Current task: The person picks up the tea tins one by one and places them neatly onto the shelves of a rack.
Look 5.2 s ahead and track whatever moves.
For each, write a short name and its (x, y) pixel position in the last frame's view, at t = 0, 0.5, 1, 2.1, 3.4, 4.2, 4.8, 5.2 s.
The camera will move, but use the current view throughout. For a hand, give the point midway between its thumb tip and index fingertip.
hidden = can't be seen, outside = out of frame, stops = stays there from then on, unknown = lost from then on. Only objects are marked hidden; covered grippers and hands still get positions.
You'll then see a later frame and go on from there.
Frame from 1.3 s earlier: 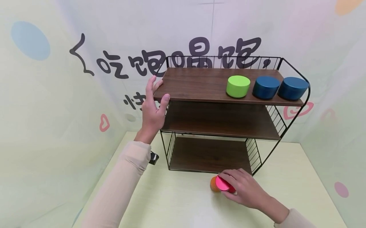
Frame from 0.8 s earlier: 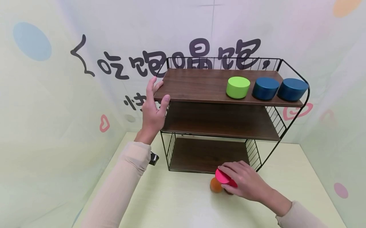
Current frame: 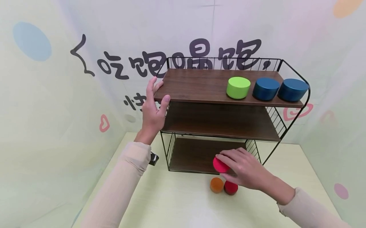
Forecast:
red round tea tin: (221, 164) (219, 154) (217, 141) (212, 109) (213, 87) stops
right hand: (213, 167) (213, 158) (209, 145) (204, 113) (205, 87) (212, 86) (218, 105) (221, 117)

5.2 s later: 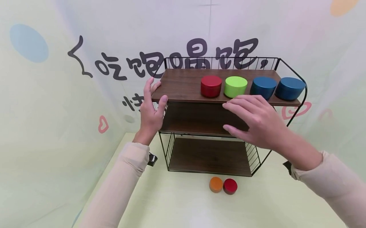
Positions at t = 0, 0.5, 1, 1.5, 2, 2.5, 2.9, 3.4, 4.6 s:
right hand: (218, 117) (220, 134) (221, 144) (222, 154) (222, 165) (221, 172) (223, 178) (224, 186) (225, 184)

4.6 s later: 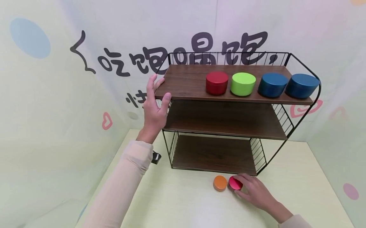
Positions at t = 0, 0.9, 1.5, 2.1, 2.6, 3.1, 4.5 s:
red round tea tin: (236, 184) (230, 182) (224, 184) (220, 183) (218, 183) (211, 179) (190, 134)
right hand: (229, 184) (223, 183) (217, 185) (212, 184) (210, 185) (205, 183) (184, 138)

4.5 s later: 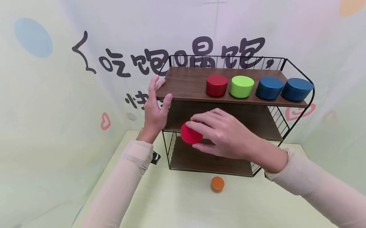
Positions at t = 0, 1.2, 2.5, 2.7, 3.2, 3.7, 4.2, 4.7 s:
red round tea tin: (192, 133) (190, 89) (190, 86) stops
right hand: (185, 138) (183, 92) (184, 84) (186, 83) (193, 109) (196, 137) (203, 156) (207, 161)

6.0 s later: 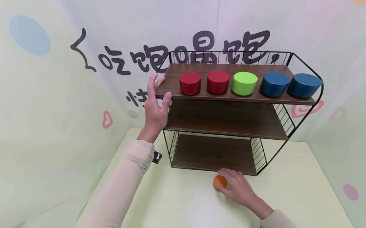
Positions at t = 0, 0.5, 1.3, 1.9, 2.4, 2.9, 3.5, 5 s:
orange round tea tin: (220, 183) (220, 183) (215, 183) (210, 177) (207, 173) (200, 167) (189, 148) (162, 81)
right hand: (213, 179) (213, 183) (209, 182) (204, 177) (201, 173) (195, 168) (185, 148) (158, 83)

